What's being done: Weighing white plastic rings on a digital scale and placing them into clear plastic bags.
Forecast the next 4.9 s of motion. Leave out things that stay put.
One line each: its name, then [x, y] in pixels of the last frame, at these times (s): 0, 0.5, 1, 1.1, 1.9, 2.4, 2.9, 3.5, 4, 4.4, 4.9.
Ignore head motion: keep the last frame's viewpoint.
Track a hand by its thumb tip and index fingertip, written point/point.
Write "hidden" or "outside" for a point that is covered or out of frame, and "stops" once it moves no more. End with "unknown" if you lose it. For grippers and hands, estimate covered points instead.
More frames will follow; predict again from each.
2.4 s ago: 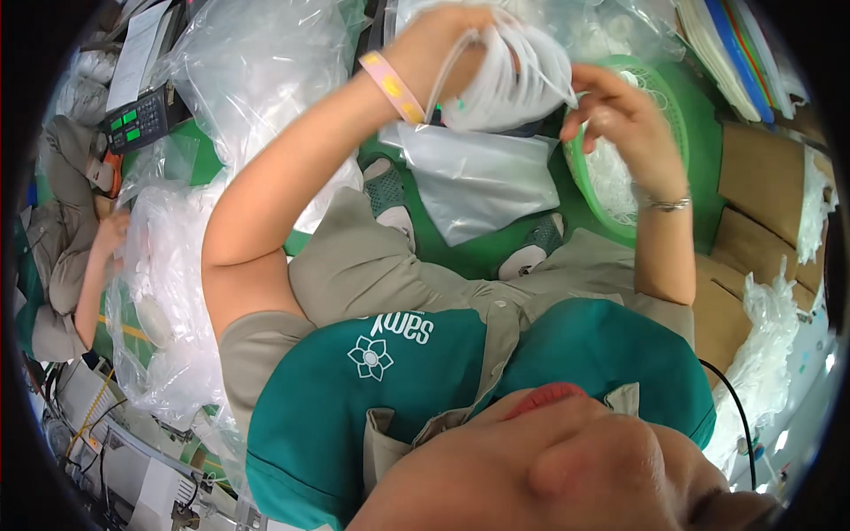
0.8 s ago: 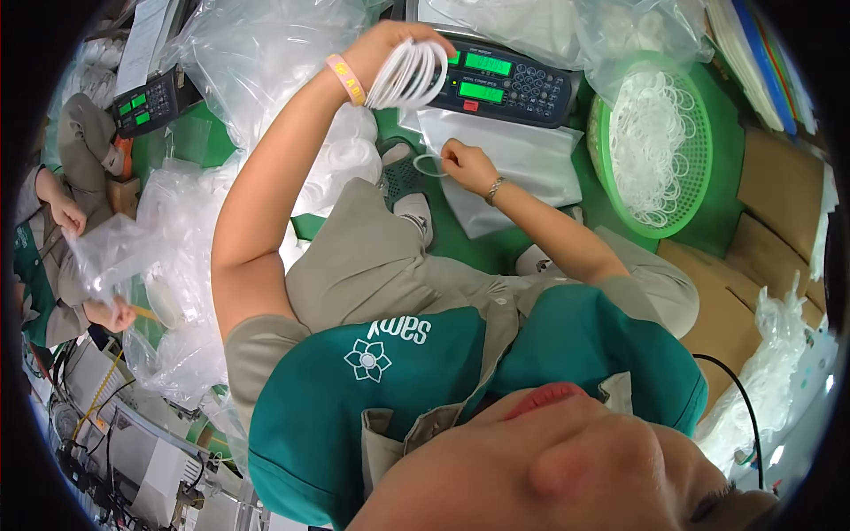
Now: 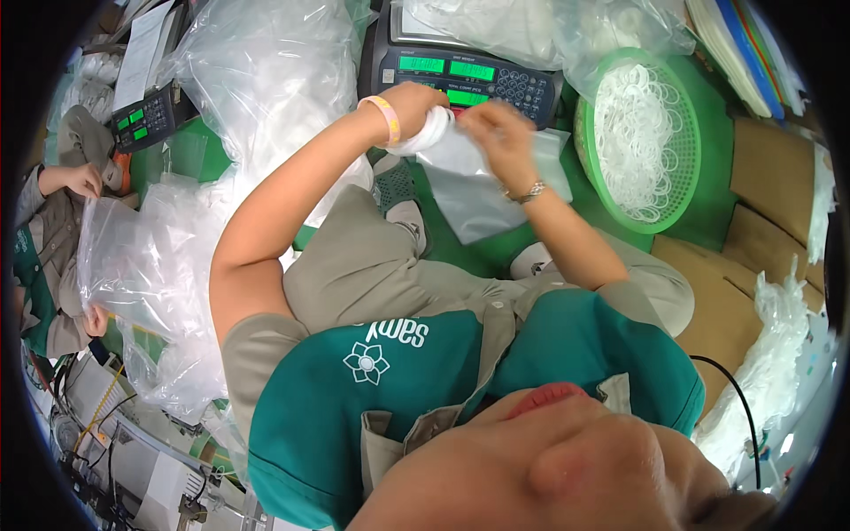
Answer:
bundle of white plastic rings: [425, 130] [370, 79] outside [461, 6] [477, 69] [466, 68] [538, 87] [694, 149] [479, 194] [503, 186] [700, 148]
clear plastic bag full of white rings: [525, 27] [354, 19] [525, 1] [525, 1] [525, 1] [525, 1] [525, 1] [539, 25] [297, 89] [301, 115] [276, 69]
clear plastic bag: [481, 186] [481, 186] [481, 186] [481, 186] [481, 186] [481, 186] [481, 186] [481, 186] [502, 172] [484, 172] [586, 152]
small bunch of white rings: hidden hidden outside outside [565, 54] [551, 49] hidden hidden hidden hidden hidden
left hand: [434, 115]/[440, 110] [446, 49]/[492, 24] outside outside [526, 33]/[532, 35] [532, 22]/[528, 30] [524, 88]/[534, 69] outside unknown
right hand: [474, 120]/[473, 119] outside outside outside [609, 62]/[593, 52] [609, 57]/[595, 44] [533, 100]/[533, 96] [694, 119]/[701, 110] [486, 176]/[475, 150] [500, 170]/[496, 165] [673, 103]/[638, 77]

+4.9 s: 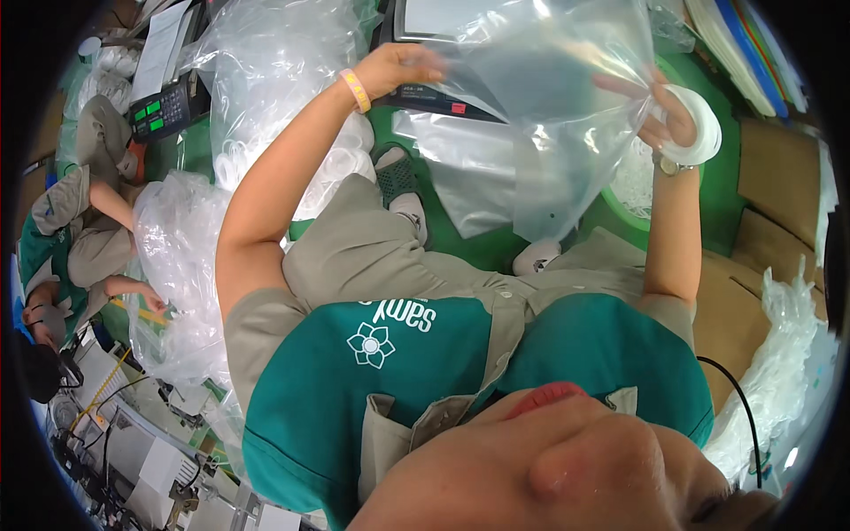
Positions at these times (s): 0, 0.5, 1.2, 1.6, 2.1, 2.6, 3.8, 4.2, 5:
bundle of white plastic rings: [691, 126] [556, 195] [561, 208] [620, 156] hidden hidden hidden hidden hidden
clear plastic bag: [558, 113] [518, 154] [547, 213] [563, 201] [549, 167] [547, 144] [579, 182] [620, 198] [586, 185]
handful of white rings: hidden hidden hidden hidden hidden [646, 126] [664, 114] [701, 133] [581, 188]
left hand: [437, 77]/[445, 62] [560, 88]/[509, 110] [539, 220]/[510, 229] [506, 182]/[526, 175] [494, 158]/[521, 154] [490, 148]/[527, 138] [524, 171]/[569, 153] [562, 206]/[598, 141] [521, 189]/[556, 127]
right hand: [661, 84]/[624, 60] [517, 163]/[520, 149] [570, 184]/[562, 165] [622, 150]/[632, 145] [642, 132]/[638, 107] [643, 126]/[651, 121] [660, 118]/[671, 114] [682, 149]/[682, 128] [644, 114]/[641, 113]

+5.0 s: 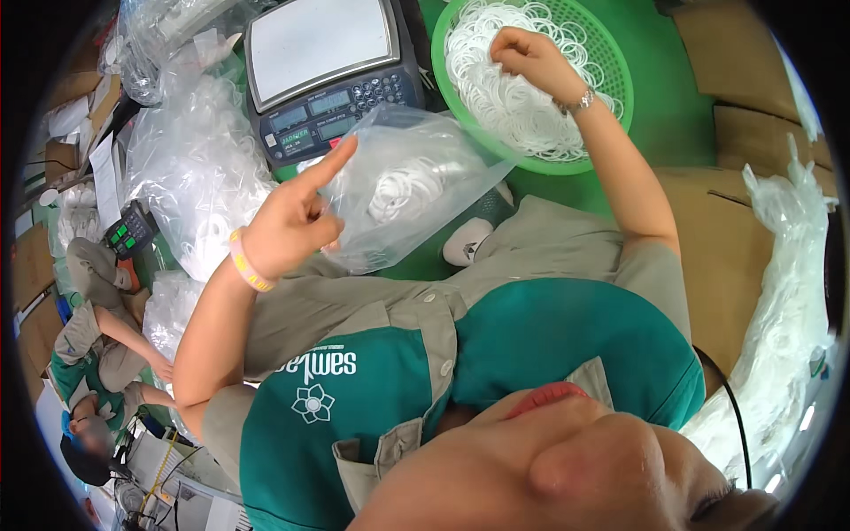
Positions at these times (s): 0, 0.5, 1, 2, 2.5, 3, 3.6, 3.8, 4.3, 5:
clear plastic bag: [405, 186] [397, 225] [404, 220] [421, 177] [406, 136] [302, 54] [274, 58] [261, 45] [273, 47] [278, 45]
handful of white rings: [405, 190] [377, 194] [382, 185] [393, 196] hidden hidden hidden hidden hidden hidden
handful of white rings: hidden hidden hidden [603, 60] [395, 158] hidden hidden hidden hidden hidden
left hand: [331, 227]/[353, 146] [326, 241]/[343, 165] [332, 231]/[357, 158] [357, 214]/[365, 127] [328, 173]/[337, 80] unknown
right hand: [498, 57]/[496, 58] [498, 84]/[478, 74] [537, 115]/[515, 99] [607, 58]/[601, 45] [426, 156]/[394, 129] outside outside unknown

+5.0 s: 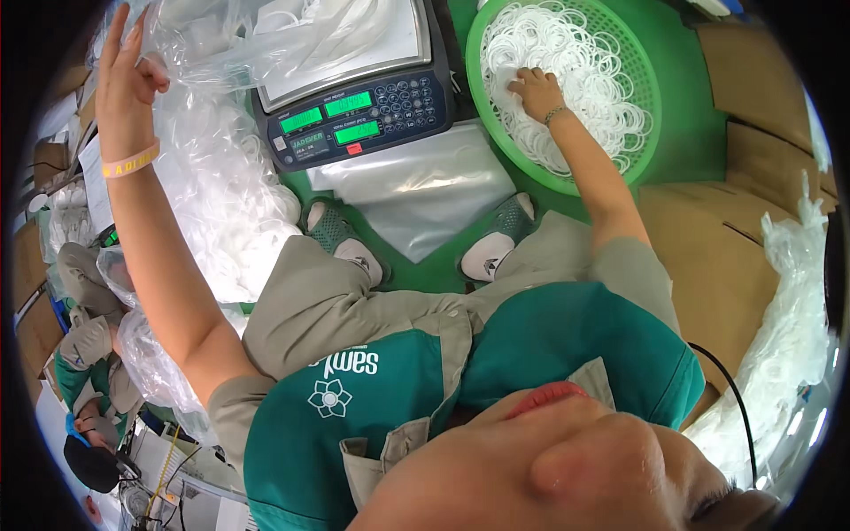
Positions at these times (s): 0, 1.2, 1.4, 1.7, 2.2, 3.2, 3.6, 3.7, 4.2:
wide flat white ring: hidden [598, 73] [592, 53] [510, 50] [374, 127] [336, 181] [287, 193] [276, 212] [288, 207]
left hand: [134, 37]/[133, 9] [585, 62]/[584, 45] [581, 26]/[582, 15] [501, 26]/[511, 30] [353, 117]/[374, 96] [325, 171]/[348, 164] [271, 209]/[289, 199] [273, 208]/[293, 198] [291, 197]/[314, 182]
right hand: [529, 94]/[519, 89] [605, 57]/[606, 65] [602, 60]/[603, 68] [559, 109]/[565, 107] [474, 183]/[470, 180] [581, 102]/[572, 94] [540, 81]/[531, 62] [532, 87]/[523, 60] [596, 82]/[604, 69]

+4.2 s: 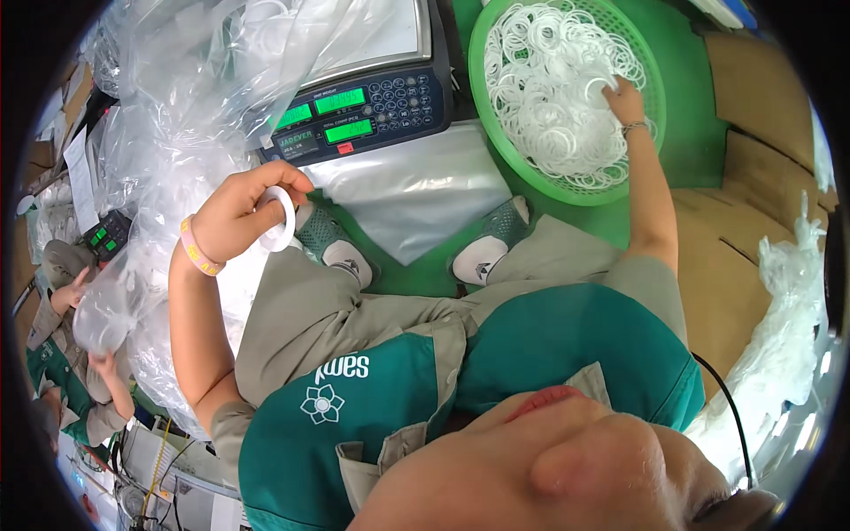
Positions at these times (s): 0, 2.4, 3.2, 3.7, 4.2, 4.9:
clear plastic bag: [286, 46] [212, 93] [238, 120] [233, 93] [212, 124] [269, 106]
wide flat white ring: [276, 219] [137, 179] [127, 227] [116, 200] [105, 239] [121, 208]
handful of white rings: [598, 90] outside hidden hidden hidden hidden
handful of white rings: hidden hidden [580, 95] outside hidden hidden
right hand: [602, 87]/[611, 74] outside [583, 114]/[582, 101] outside outside [595, 91]/[607, 78]

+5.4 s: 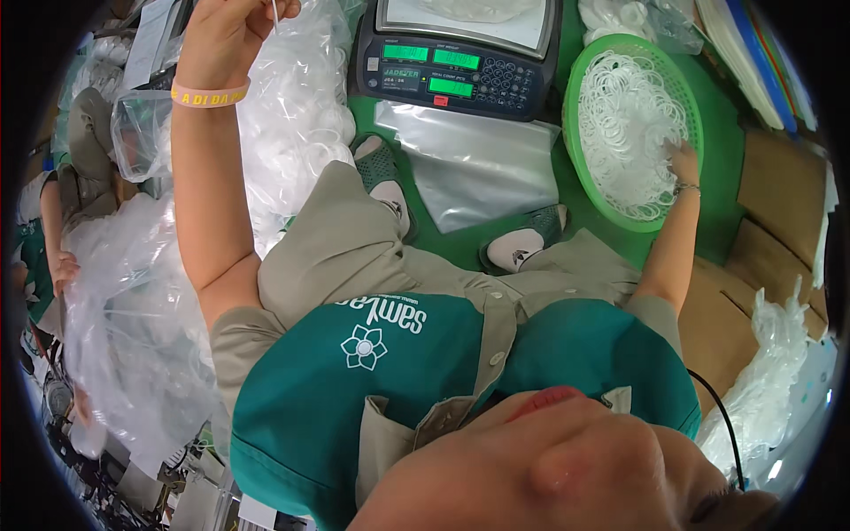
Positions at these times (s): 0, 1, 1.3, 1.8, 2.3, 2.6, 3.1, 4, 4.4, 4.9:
clear plastic bag: [471, 9] outside outside [473, 5] [464, 5] [466, 8] outside outside [468, 4] [477, 6]
wide flat white ring: [275, 16] [261, 4] [269, 6] [276, 17] [267, 21] [295, 2] outside [306, 1] hidden hidden
handful of white rings: hidden hidden hidden hidden [650, 138] [638, 139] outside hidden hidden hidden
right hand: [666, 138]/[667, 140] outside [603, 135]/[625, 109] [633, 135]/[638, 137] [654, 134]/[654, 140] [641, 136]/[642, 142] outside outside [599, 167]/[610, 159] [608, 162]/[613, 161]

